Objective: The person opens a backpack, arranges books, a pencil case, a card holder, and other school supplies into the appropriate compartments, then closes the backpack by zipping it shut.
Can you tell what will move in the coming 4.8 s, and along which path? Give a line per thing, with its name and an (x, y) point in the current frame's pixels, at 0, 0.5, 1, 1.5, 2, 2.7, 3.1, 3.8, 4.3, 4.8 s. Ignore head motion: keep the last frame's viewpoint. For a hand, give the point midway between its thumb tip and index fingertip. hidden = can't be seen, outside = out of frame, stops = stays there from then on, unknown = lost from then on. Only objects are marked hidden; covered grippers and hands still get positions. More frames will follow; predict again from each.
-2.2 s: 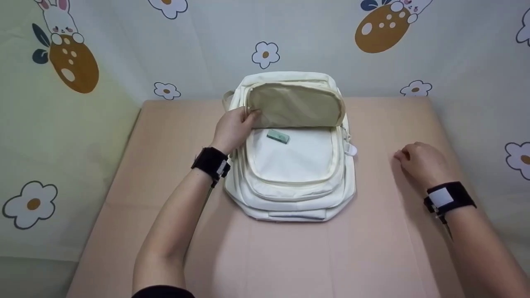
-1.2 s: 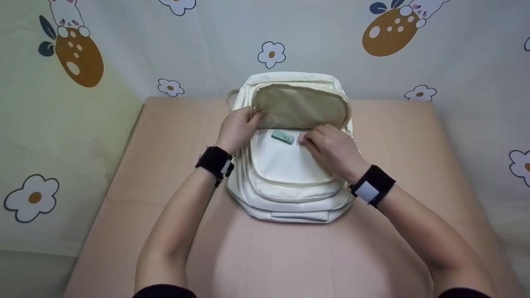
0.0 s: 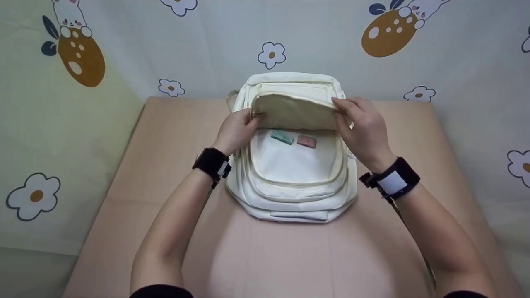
left hand: (256, 123) (257, 132) (264, 161) (263, 172) (261, 177) (260, 179) (261, 179) (243, 137) stops
right hand: (332, 108) (337, 133) (334, 156) (325, 177) (322, 182) (320, 182) (297, 183) (281, 185) stops

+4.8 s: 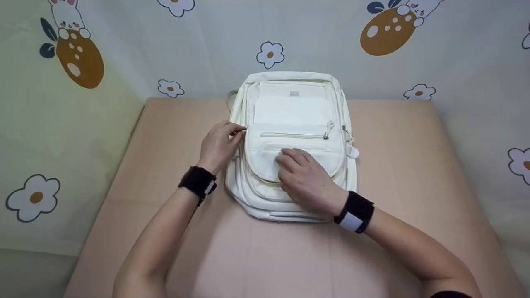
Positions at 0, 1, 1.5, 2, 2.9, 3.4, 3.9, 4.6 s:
left hand: (242, 134) (240, 136) (240, 147) (239, 146) (238, 145) (240, 153) (240, 161) (240, 161)

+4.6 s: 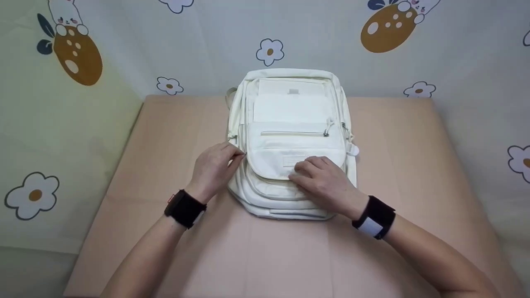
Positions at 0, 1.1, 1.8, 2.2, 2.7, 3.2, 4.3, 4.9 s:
left hand: (239, 158) (242, 170) (243, 173) (243, 172) (243, 174) (249, 183) (249, 183) (253, 185)
right hand: (289, 181) (293, 182) (297, 182) (311, 181) (312, 180) (312, 180) (328, 177) (327, 176)

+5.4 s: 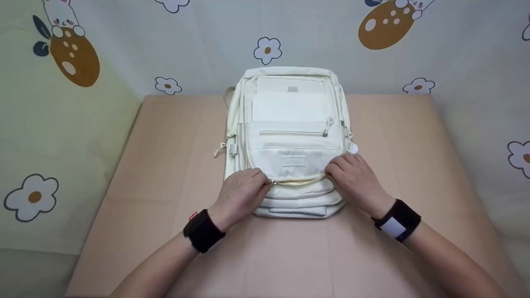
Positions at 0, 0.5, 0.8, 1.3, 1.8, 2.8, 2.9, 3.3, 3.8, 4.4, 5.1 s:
left hand: (267, 186) (266, 186) (266, 187) (267, 188) (280, 189) (280, 189) (280, 189) (280, 190) (294, 189) (296, 185) (281, 180)
right hand: (325, 174) (330, 173) (334, 170) (332, 169) (332, 169) (340, 155) stops

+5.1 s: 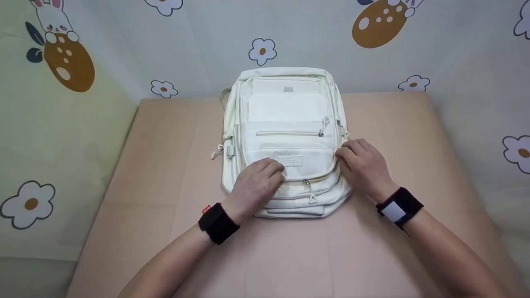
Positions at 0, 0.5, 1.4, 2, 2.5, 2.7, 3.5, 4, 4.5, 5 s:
left hand: (279, 180) (279, 181) (278, 180) (288, 177) (304, 178) (300, 176) (297, 175) (302, 176) (322, 167) (326, 169)
right hand: (336, 157) (310, 188) (328, 182) (328, 181) (327, 182) (326, 182) (341, 166) (339, 162) (342, 160) (344, 158)

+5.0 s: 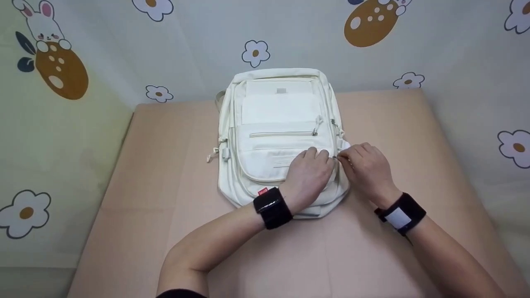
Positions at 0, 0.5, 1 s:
right hand: (339, 158) (336, 141) (334, 130)

